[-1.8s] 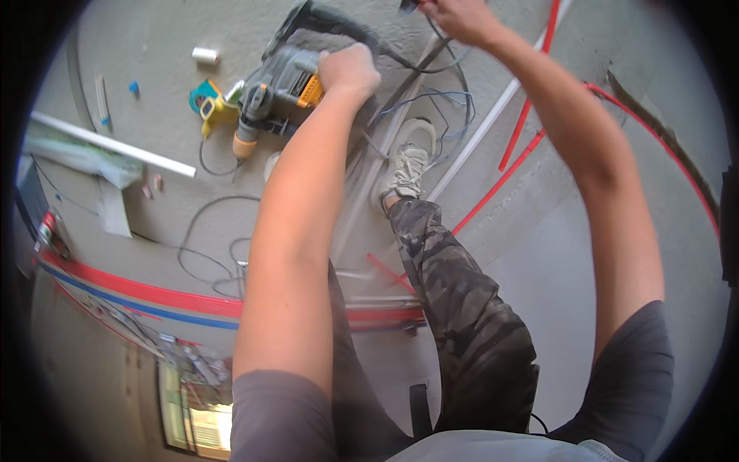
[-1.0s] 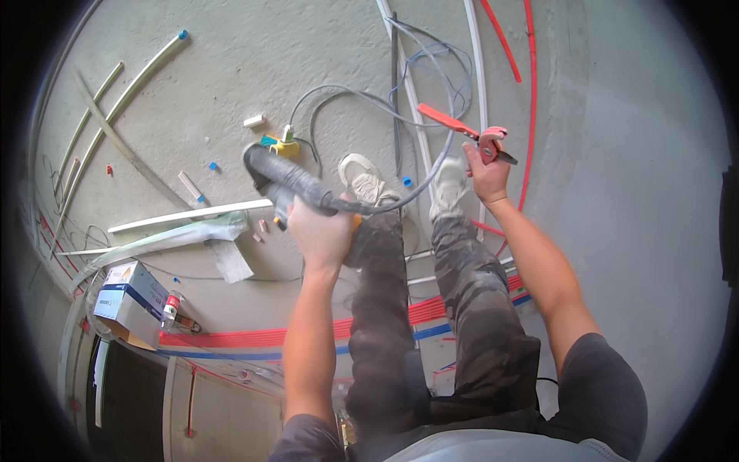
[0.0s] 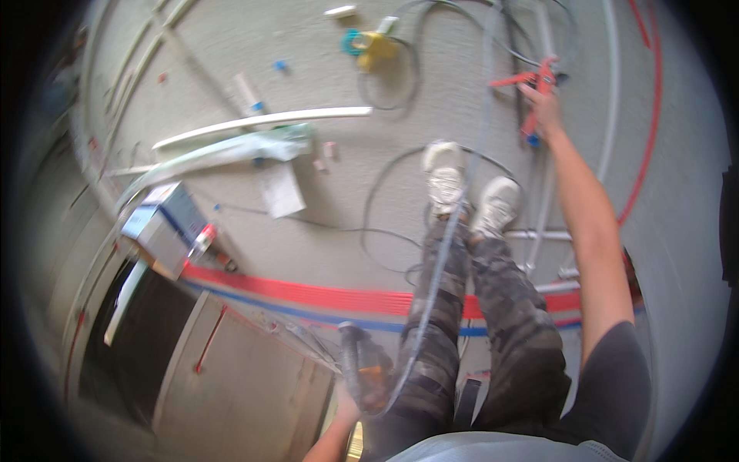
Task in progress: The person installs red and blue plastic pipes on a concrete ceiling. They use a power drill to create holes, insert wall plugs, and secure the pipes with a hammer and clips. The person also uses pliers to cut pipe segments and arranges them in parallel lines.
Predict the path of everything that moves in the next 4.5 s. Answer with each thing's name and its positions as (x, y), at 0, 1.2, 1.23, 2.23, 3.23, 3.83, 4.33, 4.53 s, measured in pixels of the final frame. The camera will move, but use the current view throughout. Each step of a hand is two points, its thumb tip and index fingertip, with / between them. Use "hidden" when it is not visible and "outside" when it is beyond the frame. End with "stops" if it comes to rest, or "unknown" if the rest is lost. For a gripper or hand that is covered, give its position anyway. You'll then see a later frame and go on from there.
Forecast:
grey and orange rotary hammer drill: (364, 370) (382, 377) (385, 374) (407, 405) (455, 296) (443, 298) stops
red pipe cutter pliers: (537, 85) (607, 355) (602, 361) (523, 400) (533, 399) (548, 379) (582, 373) (603, 357)
long grey pipe bending spring: (513, 64) (614, 248) (608, 258) (521, 372) (554, 366) (554, 360) (567, 348) (546, 327)
left hand: (379, 393)/(369, 386) (401, 384)/(401, 377) (402, 382)/(402, 373) (417, 407)/(419, 401) (453, 309)/(452, 308) (529, 354)/(524, 342) (556, 326)/(559, 332) (552, 329)/(556, 332)
right hand: (519, 87)/(523, 89) (598, 364)/(606, 345) (591, 374)/(600, 355) (519, 407)/(521, 407) (528, 404)/(531, 400) (548, 382)/(552, 380) (580, 376)/(583, 375) (600, 363)/(597, 363)

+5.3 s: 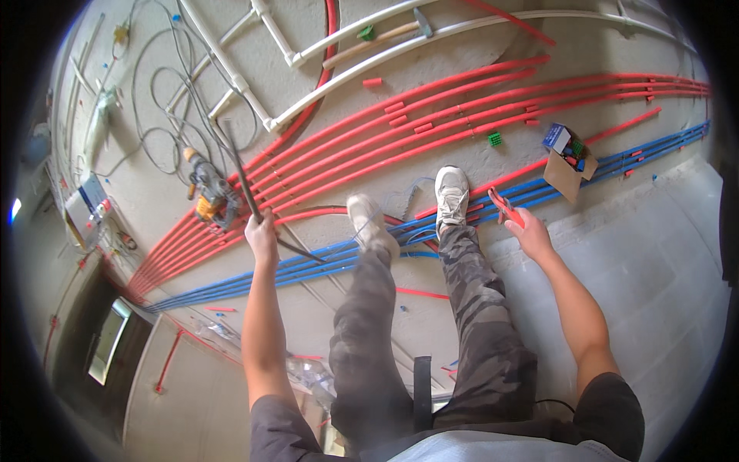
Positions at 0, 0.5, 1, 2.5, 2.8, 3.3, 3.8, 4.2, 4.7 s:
red pipe cutter pliers: (505, 209) (483, 166) (476, 163) (439, 153) (424, 155) (480, 101) (461, 74) (511, 50) (528, 49)
long grey pipe bending spring: (254, 208) (275, 164) (262, 155) stops
left hand: (267, 207)/(269, 217) (281, 168)/(277, 170) (303, 135)/(302, 134) (355, 123)/(351, 106) (360, 127)/(352, 108) (357, 115)/(354, 111) (357, 117)/(354, 109) (363, 116)/(362, 105) (373, 110)/(376, 104)
right hand: (510, 222)/(513, 213) (485, 190)/(489, 163) (477, 181)/(496, 151) (441, 175)/(444, 164) (432, 174)/(436, 163) (473, 115)/(476, 112) (467, 88)/(477, 80) (495, 63)/(500, 67) (509, 58)/(518, 60)

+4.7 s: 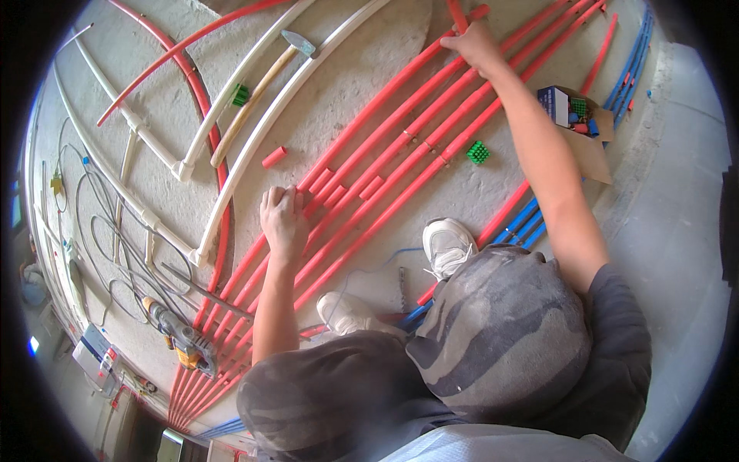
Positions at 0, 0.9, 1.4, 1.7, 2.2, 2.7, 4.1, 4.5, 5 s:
red pipe cutter pliers: (457, 15) (460, 15) (468, 21) (466, 22) (468, 20) (470, 19) (480, 7) (476, 10) (461, 38)
left hand: (299, 195)/(298, 185) (317, 185)/(315, 170) (315, 180)/(314, 168) (314, 177)/(310, 163) (316, 188)/(308, 165) (315, 192)/(305, 166) (323, 194)/(312, 171) (320, 190)/(309, 171) (323, 183)/(314, 168)
right hand: (441, 38)/(454, 37) (453, 43)/(464, 39) (454, 39)/(463, 35) (451, 30)/(466, 24) (451, 32)/(460, 29) (456, 35)/(468, 38) (467, 30)/(478, 34) (459, 30)/(467, 34) (454, 70)/(464, 68)

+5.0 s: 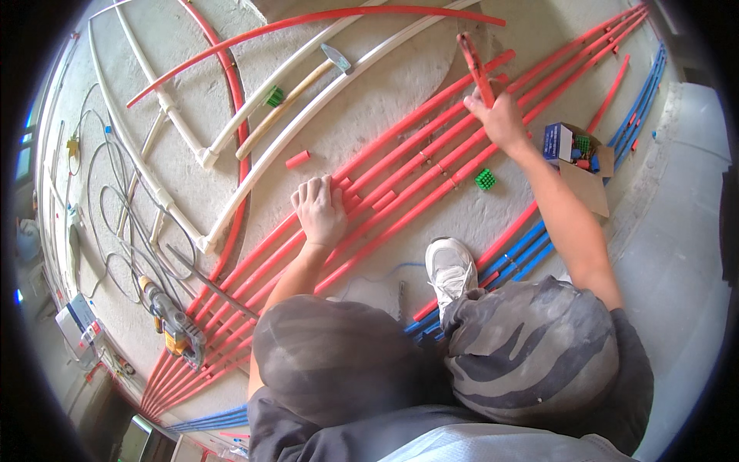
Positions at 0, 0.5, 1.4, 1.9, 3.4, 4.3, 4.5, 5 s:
grey and orange rotary hammer drill: (173, 323) (173, 323) (173, 310) (172, 425) (259, 270) (211, 287) (233, 294) (288, 291)
red pipe cutter pliers: (476, 69) (466, 205) (494, 231) stops
metal chisel bit: hidden hidden (140, 271) (150, 273) hidden hidden hidden (596, 175)
left hand: (337, 191)/(330, 176) (328, 195)/(319, 174) (202, 336)/(198, 336) outside (288, 286)/(291, 277) (276, 281)/(236, 243) (252, 272)/(225, 243) (224, 307)/(200, 284)
right hand: (467, 99)/(476, 97) (484, 223)/(478, 188) (495, 250)/(503, 203) outside/(392, 453) (211, 392)/(166, 347) (175, 367)/(159, 360) unknown

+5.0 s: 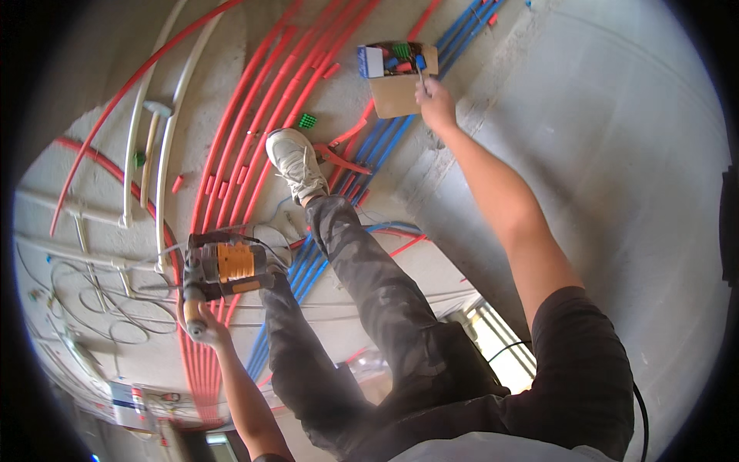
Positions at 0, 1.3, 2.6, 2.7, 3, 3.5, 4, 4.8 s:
grey and orange rotary hammer drill: (222, 268) (215, 264) (217, 293) (219, 292) (218, 292) (206, 289) (197, 288) (221, 269)
metal masonry drill bit: hidden hidden (286, 222) (289, 222) (275, 241) (187, 430) (177, 409) (190, 403)
left hand: (200, 302)/(181, 301) (187, 297)/(173, 297) (206, 312)/(179, 306) (207, 311)/(180, 305) (210, 304)/(183, 299) (216, 286)/(185, 285) (217, 285)/(186, 281) (225, 283)/(221, 281)
right hand: (417, 85)/(419, 91) (354, 92)/(359, 76) (295, 221)/(306, 216) (297, 221)/(306, 216) (296, 227)/(301, 219) (224, 359)/(209, 357) (208, 341)/(196, 344) (221, 354)/(209, 354)

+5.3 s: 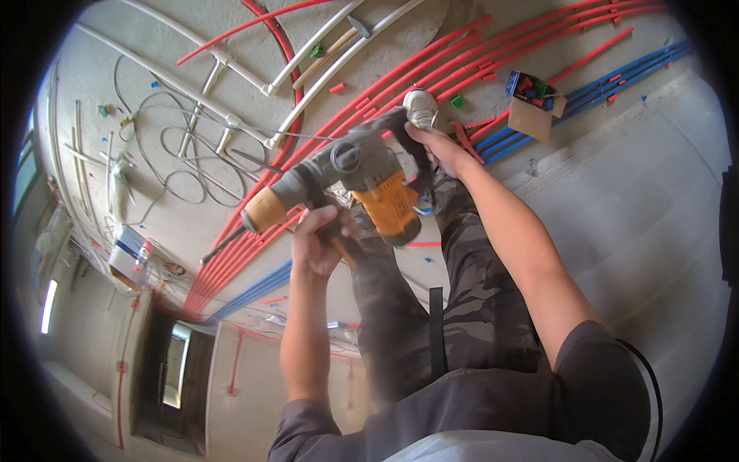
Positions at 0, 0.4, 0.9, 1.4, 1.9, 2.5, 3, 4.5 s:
grey and orange rotary hammer drill: (352, 179) (347, 172) (355, 195) (378, 171) (437, 176) (362, 113) (317, 95) (382, 105)
metal masonry drill bit: (223, 245) (231, 126) (340, 114) (377, 79) (465, 96) (419, 63) (380, 31) (424, 51)
left hand: (329, 207)/(335, 201) (306, 159)/(292, 155) (336, 169)/(340, 149) (347, 148)/(345, 142) (425, 129)/(401, 126) (351, 68)/(352, 88) (307, 69)/(314, 81) (406, 87)/(399, 86)
right hand: (408, 127)/(401, 134) (417, 185)/(396, 176) (343, 244)/(345, 233) (380, 228)/(383, 226) (441, 225)/(447, 216) (344, 134)/(360, 124) (272, 119)/(287, 112) (352, 134)/(369, 126)

